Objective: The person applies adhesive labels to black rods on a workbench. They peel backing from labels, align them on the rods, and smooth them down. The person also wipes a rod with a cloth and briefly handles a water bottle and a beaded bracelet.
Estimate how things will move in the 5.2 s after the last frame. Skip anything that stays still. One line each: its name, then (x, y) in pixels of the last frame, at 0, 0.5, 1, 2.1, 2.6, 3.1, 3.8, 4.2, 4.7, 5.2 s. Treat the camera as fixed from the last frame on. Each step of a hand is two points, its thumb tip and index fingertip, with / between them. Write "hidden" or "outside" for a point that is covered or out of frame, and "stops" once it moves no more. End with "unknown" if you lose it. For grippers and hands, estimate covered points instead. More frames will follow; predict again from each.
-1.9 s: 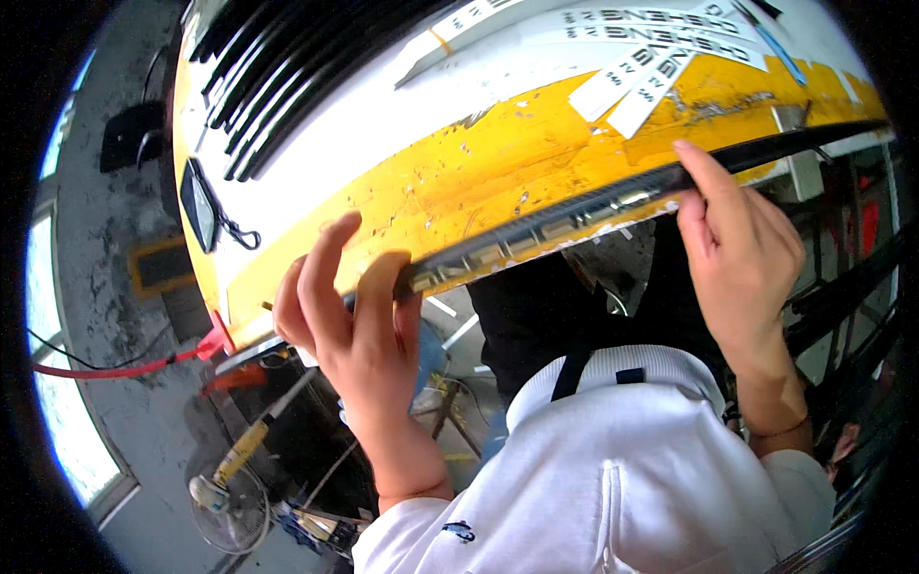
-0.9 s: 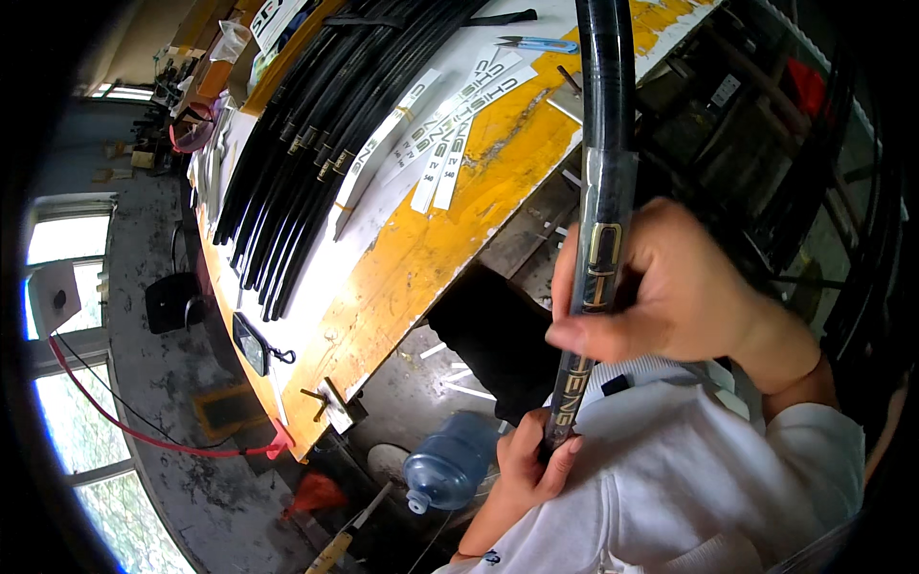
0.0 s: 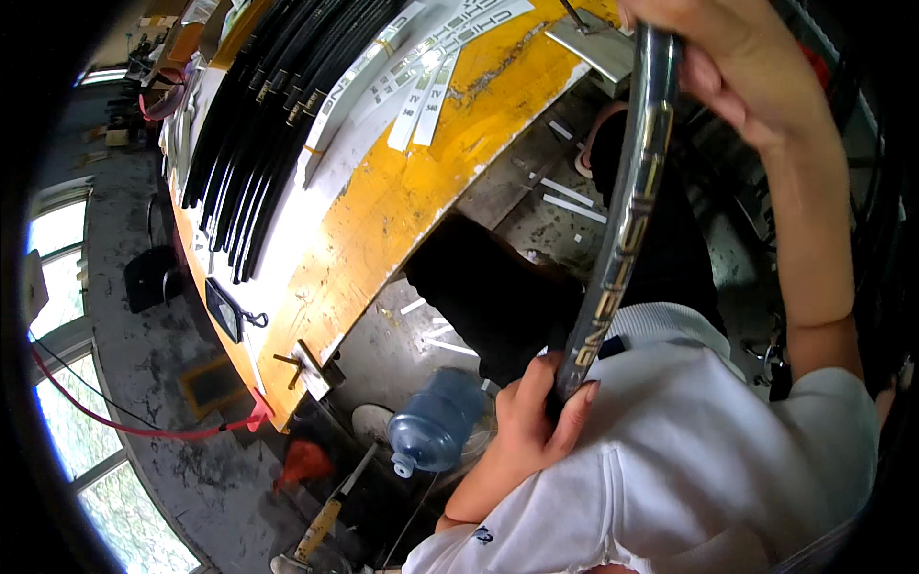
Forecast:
black rod with gold lettering: (642, 172) (619, 150) (655, 175) (645, 107) (658, 114) (655, 131) (717, 103) (831, 159) (786, 115) hidden
left hand: (593, 383)/(572, 372) (598, 363)/(576, 354) (606, 383)/(585, 376) (585, 379)/(574, 375) (596, 356)/(575, 353) (609, 334)/(589, 333) (635, 319)/(612, 284) (713, 278)/(728, 228) (637, 269)/(646, 238) (766, 516)/(870, 386)
right hand: (606, 36)/(632, 60) (554, 307)/(582, 291) outside/(626, 23) (611, 145)/(637, 142) (634, 26)/(655, 49) (626, 68)/(662, 94) (678, 195)/(690, 203) (778, 177)/(794, 172) (779, 103)/(807, 111) (736, 133)/(735, 129)

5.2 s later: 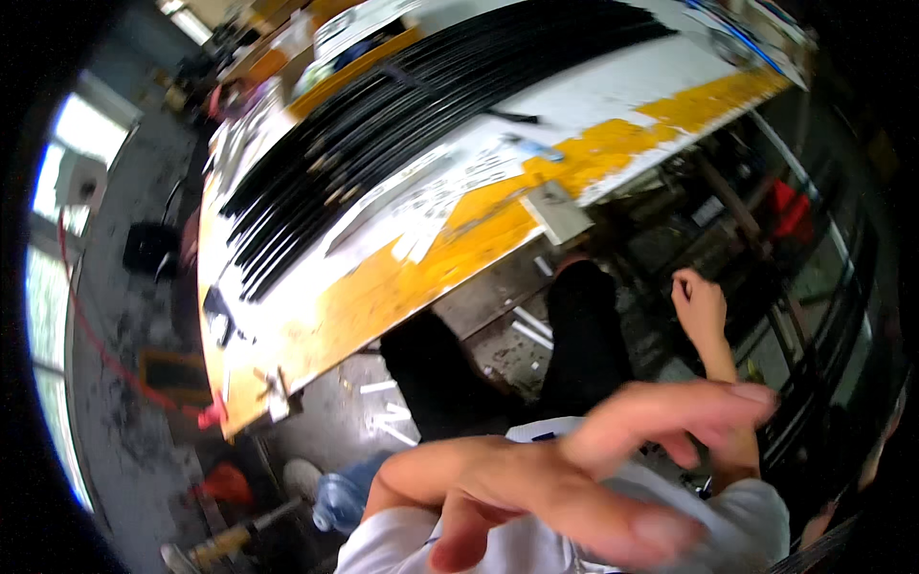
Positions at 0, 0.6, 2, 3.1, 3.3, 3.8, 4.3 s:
left hand: (541, 476)/(667, 436) (369, 557)/(505, 564) (315, 204)/(307, 187) outside outside outside outside
right hand: (680, 282)/(681, 279) (544, 352)/(540, 346) (554, 297)/(545, 287) (458, 416)/(449, 419) (463, 418)/(454, 421) (513, 347)/(507, 341) (510, 335)/(507, 332)

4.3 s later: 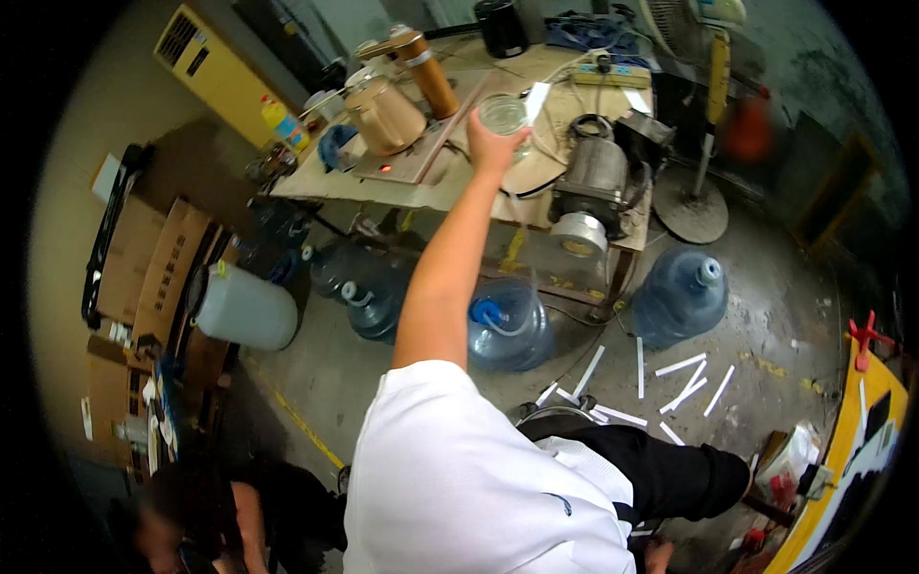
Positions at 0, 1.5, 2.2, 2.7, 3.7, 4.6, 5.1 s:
glass jar with pearl bead strap: (503, 123) outside outside outside hidden (831, 430) (510, 116)
right hand: (653, 541)/(655, 537) (638, 552)/(638, 550) (637, 552)/(638, 549) (635, 551)/(636, 548) (635, 552)/(638, 549) stops

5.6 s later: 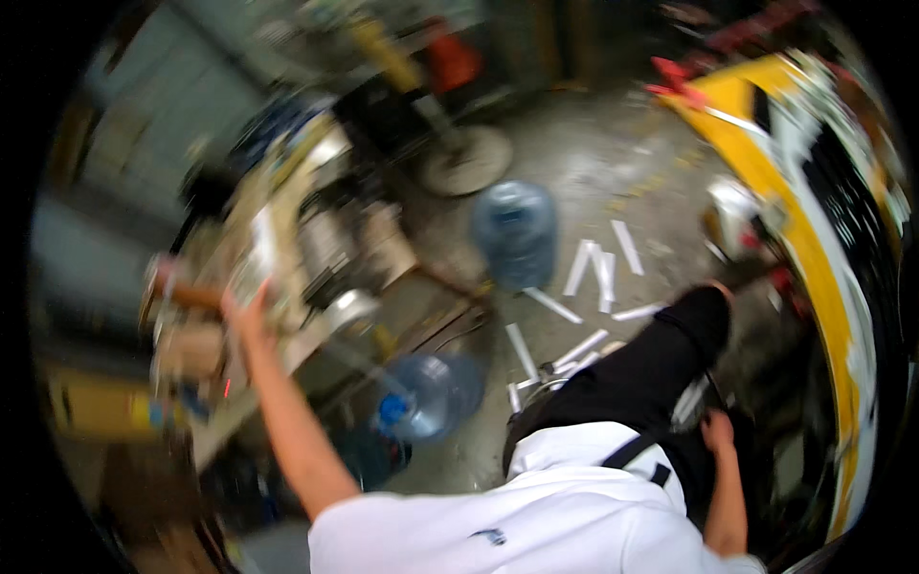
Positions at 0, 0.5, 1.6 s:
left hand: (261, 286)/(231, 282) (255, 243)/(226, 241) (775, 267)/(781, 263)
right hand: (702, 422)/(704, 417) (649, 424)/(650, 416) (628, 425)/(624, 416)

